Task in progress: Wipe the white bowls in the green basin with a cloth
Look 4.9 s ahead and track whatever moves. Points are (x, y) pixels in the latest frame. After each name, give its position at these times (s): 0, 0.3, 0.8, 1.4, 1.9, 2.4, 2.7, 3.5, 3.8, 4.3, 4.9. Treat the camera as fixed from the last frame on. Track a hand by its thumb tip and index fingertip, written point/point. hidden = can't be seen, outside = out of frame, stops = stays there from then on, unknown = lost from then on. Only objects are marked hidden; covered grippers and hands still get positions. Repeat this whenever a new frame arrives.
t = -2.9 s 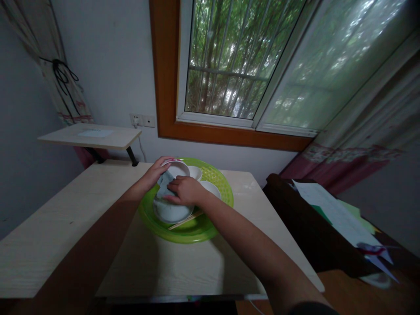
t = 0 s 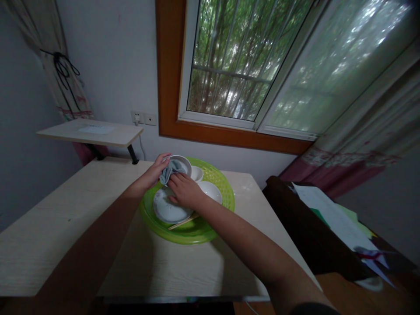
left hand: (170, 158)/(172, 155) (172, 159)/(173, 156) (171, 158)/(173, 157) (171, 159)/(173, 157) (171, 159)/(173, 158) (170, 159)/(171, 160) (171, 160)/(171, 162) (172, 160)/(173, 163) (172, 161)/(173, 163) (172, 160)/(173, 162) (166, 156)/(167, 157)
right hand: (169, 197)/(168, 183) (169, 196)/(167, 178) (173, 187)/(176, 174) (165, 198)/(163, 181) (162, 191)/(173, 173) (164, 200)/(162, 183) (164, 192)/(166, 174) (164, 196)/(170, 190) (165, 192)/(164, 178) (166, 187)/(177, 185) (178, 178)/(181, 179)

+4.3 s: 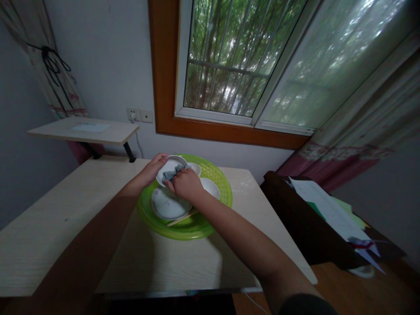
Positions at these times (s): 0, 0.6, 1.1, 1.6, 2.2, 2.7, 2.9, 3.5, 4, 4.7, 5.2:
white bowl with pink flower print: (171, 171) (170, 166) (171, 171) (172, 172) (173, 172) (178, 170) (180, 169) (178, 173) (181, 173) (177, 176) (176, 176)
grey-blue cloth: (173, 173) (174, 171) (194, 169) (190, 169) hidden hidden hidden hidden hidden (190, 156) (190, 156)
left hand: (169, 157)/(170, 159) (163, 153)/(164, 155) (167, 156)/(167, 158) (169, 157)/(169, 158) (171, 161)/(171, 157) (174, 169)/(177, 156) (171, 172)/(177, 156) (167, 173)/(176, 161) (171, 174)/(179, 160) (168, 174)/(178, 164) (168, 171)/(177, 163)
right hand: (164, 184)/(175, 182) (175, 175)/(179, 176) (207, 153)/(205, 158) (190, 159)/(190, 162) (183, 172)/(180, 165) (189, 164)/(186, 163) (191, 162)/(189, 162) (190, 167)/(186, 158) (191, 163)/(189, 162) (188, 168)/(182, 159) (185, 170)/(181, 160)

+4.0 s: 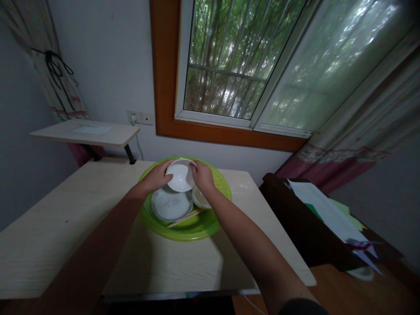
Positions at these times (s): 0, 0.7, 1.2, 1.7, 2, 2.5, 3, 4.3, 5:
left hand: (171, 176)/(179, 162) (168, 175)/(177, 166) (168, 173)/(177, 165) (164, 171)/(171, 160) (167, 167)/(170, 159) (166, 169)/(168, 159) (165, 171)/(170, 163) (164, 169)/(167, 167) (168, 167)/(169, 165)
right hand: (191, 165)/(189, 164) (188, 170)/(182, 161) (184, 171)/(181, 162) (188, 171)/(185, 161) (190, 167)/(186, 164) (190, 167)/(186, 159) (187, 169)/(174, 161) (190, 169)/(185, 159) (189, 168)/(184, 164)

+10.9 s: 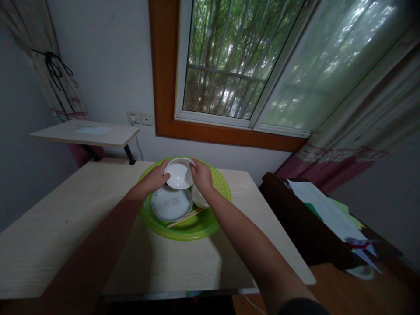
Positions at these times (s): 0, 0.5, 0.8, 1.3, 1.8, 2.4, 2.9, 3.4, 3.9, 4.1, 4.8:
white bowl with pink flower print: (180, 173) (178, 177) (178, 183) (178, 179) (179, 177) (177, 185) (177, 179) (179, 176) (177, 185) (178, 184) (179, 174)
right hand: (191, 164)/(187, 160) (189, 169)/(183, 159) (187, 172)/(178, 164) (186, 167)/(184, 164) (189, 167)/(186, 161) (185, 172)/(181, 167) (189, 169)/(187, 169) (191, 169)/(188, 165) (187, 174)/(182, 169) (186, 172)/(182, 169) (191, 167)/(189, 162)

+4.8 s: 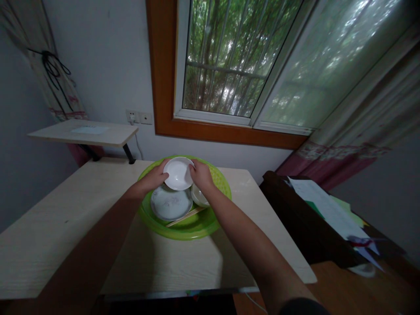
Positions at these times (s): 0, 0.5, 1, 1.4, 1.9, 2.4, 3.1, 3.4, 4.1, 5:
white bowl with pink flower print: (178, 173) (177, 184) (182, 173) (179, 177) (176, 185) (179, 180) (177, 183) (177, 187) (182, 174) (177, 183)
left hand: (166, 176)/(174, 160) (167, 179)/(178, 170) (173, 172)/(176, 161) (167, 177)/(177, 164) (167, 180)/(179, 172) stops
right hand: (191, 166)/(189, 161) (185, 171)/(180, 165) (192, 165)/(190, 160) (189, 167)/(185, 162) (187, 174)/(179, 166) (188, 169)/(182, 162) (189, 173)/(180, 165) (187, 176)/(177, 168) (192, 164)/(188, 157) (187, 173)/(179, 164)

